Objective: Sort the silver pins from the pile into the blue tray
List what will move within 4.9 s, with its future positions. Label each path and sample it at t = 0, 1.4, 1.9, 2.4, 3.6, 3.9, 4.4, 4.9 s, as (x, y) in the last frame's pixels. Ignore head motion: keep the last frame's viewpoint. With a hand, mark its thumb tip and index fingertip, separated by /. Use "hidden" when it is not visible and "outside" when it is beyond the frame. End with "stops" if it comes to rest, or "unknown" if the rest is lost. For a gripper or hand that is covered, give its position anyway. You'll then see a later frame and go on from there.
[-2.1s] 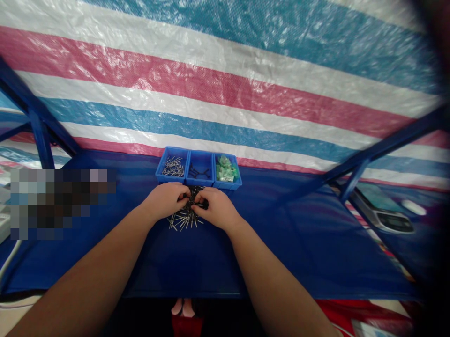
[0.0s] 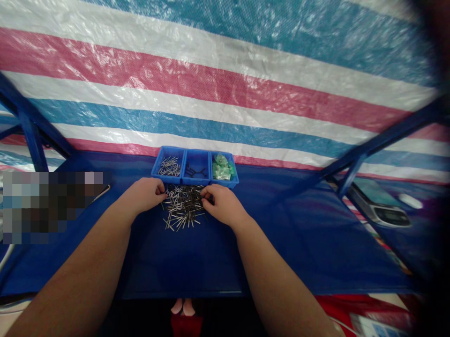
silver pin: hidden hidden (171, 194) (164, 171) hidden hidden hidden hidden
silver pin: hidden hidden hidden hidden (165, 182) (167, 163) hidden hidden
silver pin: hidden hidden hidden hidden hidden hidden (165, 205) (164, 166)
left hand: (165, 195)/(162, 195) (167, 191)/(165, 192) (172, 194)/(164, 196) (161, 174)/(158, 176) (166, 183)/(162, 190) (166, 169)/(163, 165) (161, 205)/(164, 206) (161, 170)/(160, 165)

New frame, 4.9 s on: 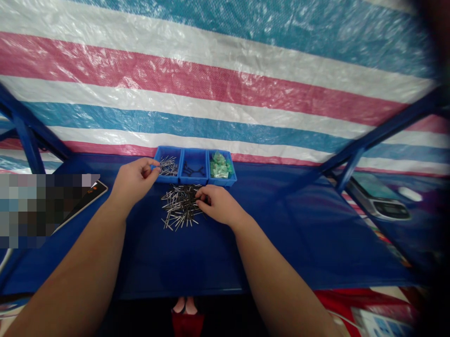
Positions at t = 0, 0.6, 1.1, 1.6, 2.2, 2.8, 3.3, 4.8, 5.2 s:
left hand: (158, 169)/(157, 166) (177, 203)/(179, 203) (183, 205)/(184, 205) (180, 196)/(183, 196) (185, 194)/(189, 193) (178, 194)/(181, 193) (183, 197)/(188, 195) stops
right hand: (200, 202)/(197, 199) (200, 205)/(196, 202) (198, 205)/(194, 204) (204, 196)/(203, 196) (197, 192)/(194, 187) (199, 191)/(198, 190) (200, 196)/(195, 193) (196, 183)/(198, 171) (196, 198)/(192, 194)

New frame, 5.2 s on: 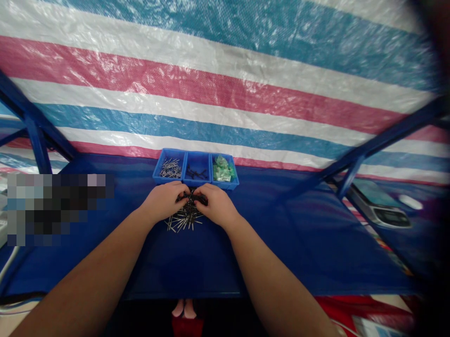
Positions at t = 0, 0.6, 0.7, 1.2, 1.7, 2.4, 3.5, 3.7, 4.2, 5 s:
black pin: hidden (195, 195) (196, 194) (198, 178) hidden hidden hidden hidden hidden hidden
silver pin: hidden hidden hidden hidden hidden hidden (177, 194) (177, 182) hidden hidden
left hand: (187, 198)/(189, 196) (184, 196)/(185, 197) (184, 195)/(184, 196) (185, 193)/(184, 195) (187, 196)/(186, 194) (190, 193)/(190, 195) (175, 194)/(175, 195) (176, 185)/(175, 185) (171, 191)/(171, 191) (174, 171)/(175, 172)
right hand: (198, 201)/(195, 197) (199, 198)/(196, 198) (201, 197)/(197, 197) (200, 189)/(197, 180) (200, 188)/(199, 179) (199, 192)/(194, 184) (201, 193)/(198, 192) (202, 193)/(198, 192) stops

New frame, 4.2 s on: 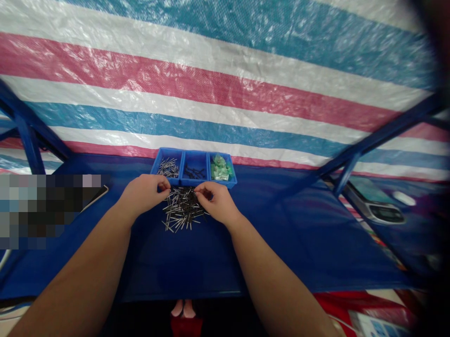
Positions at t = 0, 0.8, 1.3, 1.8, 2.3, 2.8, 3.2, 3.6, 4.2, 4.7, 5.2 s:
silver pin: hidden hidden hidden hidden hidden hidden (166, 194) (163, 189) (162, 172) hidden hidden
left hand: (168, 190)/(168, 190) (171, 171)/(172, 172) (181, 160)/(180, 161) (162, 190)/(165, 190) (164, 197)/(168, 194) (165, 196)/(168, 198) (161, 197)/(167, 194) (157, 191)/(160, 189) (161, 171)/(153, 166) (171, 180)/(166, 173) (188, 202)/(186, 197)
right hand: (199, 194)/(195, 194) (199, 195)/(195, 195) (199, 195)/(195, 195) (198, 196)/(194, 196) (197, 197)/(194, 197) (197, 197)/(193, 197) (197, 198)/(193, 198) (197, 198)/(193, 199) (196, 199)/(192, 199) (195, 198)/(191, 186) (191, 203)/(192, 202)

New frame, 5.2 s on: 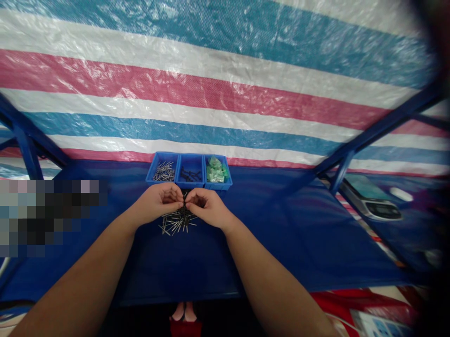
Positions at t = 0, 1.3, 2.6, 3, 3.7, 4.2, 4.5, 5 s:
silver pin: hidden hidden hidden (163, 199) (155, 171) hidden hidden hidden
silver pin: hidden hidden hidden hidden hidden hidden (165, 195) (161, 184)
left hand: (183, 205)/(181, 200) (155, 206)/(155, 205) (160, 204)/(164, 201) (159, 200)/(160, 203) (152, 174)/(150, 171) (164, 198)/(163, 196) (164, 196)/(162, 198) (161, 185)/(155, 188)
right hand: (186, 206)/(187, 204) (190, 196)/(191, 173) (189, 201)/(188, 200) (189, 201)/(188, 201) stops

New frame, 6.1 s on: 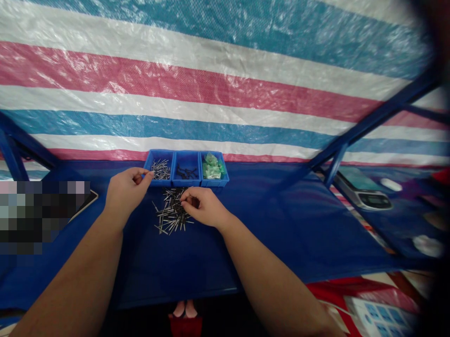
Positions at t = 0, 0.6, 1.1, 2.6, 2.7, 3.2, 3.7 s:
silver pin: hidden hidden hidden hidden hidden (158, 198) (156, 174)
left hand: (152, 173)/(148, 175) (167, 198)/(164, 197) (164, 198)/(160, 200) (156, 182)/(149, 187) (161, 193)/(151, 195) (158, 196)/(155, 199) (153, 177)/(150, 176)

